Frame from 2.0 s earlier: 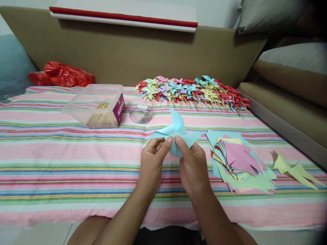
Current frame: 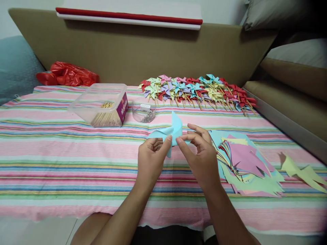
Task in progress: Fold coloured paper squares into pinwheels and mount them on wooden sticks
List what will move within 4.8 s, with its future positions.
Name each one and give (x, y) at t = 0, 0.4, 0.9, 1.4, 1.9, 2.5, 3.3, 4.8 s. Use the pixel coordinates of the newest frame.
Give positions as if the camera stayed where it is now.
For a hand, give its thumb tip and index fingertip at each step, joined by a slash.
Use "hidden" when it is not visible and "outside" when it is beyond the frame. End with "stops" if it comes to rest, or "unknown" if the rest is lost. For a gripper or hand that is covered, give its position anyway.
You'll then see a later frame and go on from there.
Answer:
light blue pinwheel paper: (172, 135) (173, 135) (175, 135) (173, 136) (164, 141) (143, 145) (126, 151) (114, 154)
left hand: (174, 136)/(171, 144) (173, 136)/(170, 145) (177, 138)/(174, 148) (175, 137)/(170, 146) (164, 140)/(161, 154) (142, 145)/(138, 158) (125, 147)/(119, 164) (112, 148)/(113, 166)
right hand: (179, 140)/(179, 140) (178, 141)/(178, 141) (179, 140)/(180, 141) (178, 140)/(180, 140) (170, 150)/(172, 145) (151, 153)/(150, 151) (143, 113)/(143, 115) (143, 117)/(145, 114)

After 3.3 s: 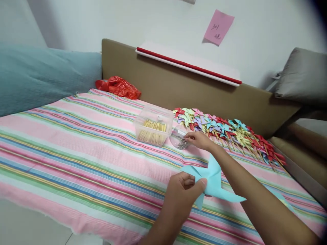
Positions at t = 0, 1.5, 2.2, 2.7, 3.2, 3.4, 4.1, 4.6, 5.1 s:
light blue pinwheel paper: (206, 182) (200, 182) (185, 167) (204, 179) (218, 174) (213, 180) (222, 190) (228, 194) (230, 194)
small metal thumbtack: hidden hidden hidden (221, 192) (221, 192) (221, 192) (222, 196) (227, 204) hidden
left hand: (211, 178)/(192, 191) (204, 177)/(190, 192) (187, 166)/(183, 174) (211, 181)/(200, 182) (223, 177)/(210, 181) (218, 182)/(207, 187) (221, 193)/(211, 204) (229, 198)/(214, 209) (233, 203)/(217, 216)
right hand: (186, 138)/(184, 139) (180, 140)/(180, 137) (214, 169)/(216, 173) (249, 201)/(234, 187) (224, 209)/(217, 189) (224, 210)/(218, 189) (238, 204)/(231, 201) (241, 208)/(239, 211) (240, 206)/(234, 208)

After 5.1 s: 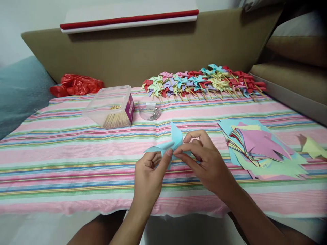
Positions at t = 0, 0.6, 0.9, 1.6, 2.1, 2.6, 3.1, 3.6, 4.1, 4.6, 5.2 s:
light blue pinwheel paper: (171, 145) (173, 145) (174, 145) (179, 146) (177, 163) (174, 161) (160, 131) (165, 127) (178, 111) (184, 108) (185, 107)
left hand: (172, 151)/(160, 168) (174, 153)/(177, 151) (174, 154)/(178, 152) (176, 158)/(175, 150) (167, 163)/(177, 159) (160, 163)/(171, 153) (152, 154)/(153, 130) (116, 128)/(111, 111) (113, 92)/(112, 94) unknown
right hand: (179, 151)/(175, 155) (179, 151)/(177, 153) (179, 150)/(178, 155) (180, 149)/(180, 144) (186, 157)/(182, 157) (185, 157)/(177, 158) (163, 133)/(165, 138) (166, 126)/(168, 133) (180, 110)/(181, 123) (186, 108)/(187, 122) (187, 108)/(189, 121)

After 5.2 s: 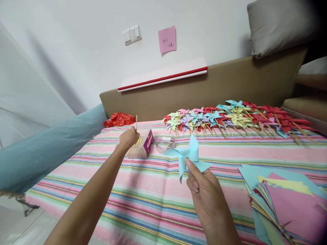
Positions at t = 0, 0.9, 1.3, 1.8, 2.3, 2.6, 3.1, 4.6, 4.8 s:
light blue pinwheel paper: (187, 157) (195, 159) (195, 162) (193, 166) (165, 203) (167, 201) (166, 206) (168, 215) (169, 218)
wooden stick: (136, 125) (153, 170) (159, 178) (160, 178) (162, 185) (155, 187) (155, 191) (152, 200) (153, 201)
left hand: (140, 132)/(138, 131) (151, 182)/(158, 169) (157, 188)/(164, 186) (155, 184)/(163, 171) (157, 200)/(160, 183) (154, 193)/(165, 192) (150, 194)/(164, 192) (141, 200)/(152, 201) (141, 200)/(151, 201)
right hand: (186, 161)/(192, 170) (184, 166)/(197, 175) (185, 166)/(196, 175) (179, 173)/(187, 184) (159, 199)/(153, 199) (159, 196)/(148, 199) (156, 201)/(148, 204) (155, 210)/(143, 208) (155, 213)/(142, 212)

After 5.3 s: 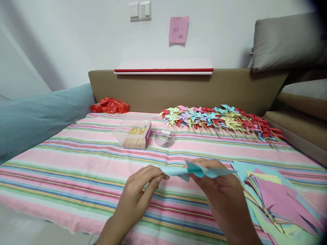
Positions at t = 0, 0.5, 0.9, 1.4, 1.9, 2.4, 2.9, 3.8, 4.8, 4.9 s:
light blue pinwheel paper: (189, 171) (163, 133) (187, 123) (276, 108) (260, 115) stops
small metal thumbtack: hidden (164, 132) (190, 122) (277, 107) hidden hidden hidden hidden hidden hidden
wooden stick: (169, 174) (163, 165) (192, 148) (284, 125) (267, 133) stops
pink paper square: (284, 201) (284, 201) (284, 201) (284, 201) (284, 201) (284, 201) (284, 191) (302, 162) (197, 158) (193, 154)
left hand: (161, 180)/(171, 178) (166, 155)/(167, 153) (185, 152)/(180, 145) (189, 155)/(182, 163) (198, 154)/(194, 157) (201, 167)/(193, 171) (208, 165)/(197, 168) (243, 175)/(229, 161) (197, 159)/(195, 156) (192, 157)/(190, 153)
right hand: (192, 172)/(190, 170) (171, 171)/(168, 182) (197, 160)/(194, 172) (281, 128)/(278, 134) (286, 134)/(286, 137) (270, 205)/(262, 179) (278, 205)/(267, 184) (301, 160)/(282, 158) (205, 157)/(207, 139) (201, 164)/(203, 141)

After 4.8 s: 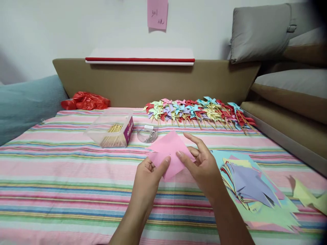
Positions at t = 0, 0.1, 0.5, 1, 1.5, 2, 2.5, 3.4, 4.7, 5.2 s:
pink paper square: (170, 154) (166, 152) (161, 148) (161, 148) (161, 149) (172, 160) (181, 147) (153, 150) (161, 150) (162, 150)
left hand: (172, 156)/(171, 152) (167, 154)/(166, 150) (163, 153)/(163, 150) (166, 155)/(167, 160) (167, 154)/(163, 161) (176, 166)/(167, 144) (173, 161)/(171, 153) (154, 148)/(153, 152) (163, 153)/(163, 157) (166, 154)/(162, 162)
right hand: (179, 153)/(183, 134) (175, 160)/(178, 137) (170, 163)/(168, 163) (171, 154)/(173, 157) (173, 152)/(181, 153) (176, 163)/(172, 161) (182, 144)/(178, 143) (178, 151)/(184, 136) (166, 156)/(169, 157) (166, 156)/(173, 155)

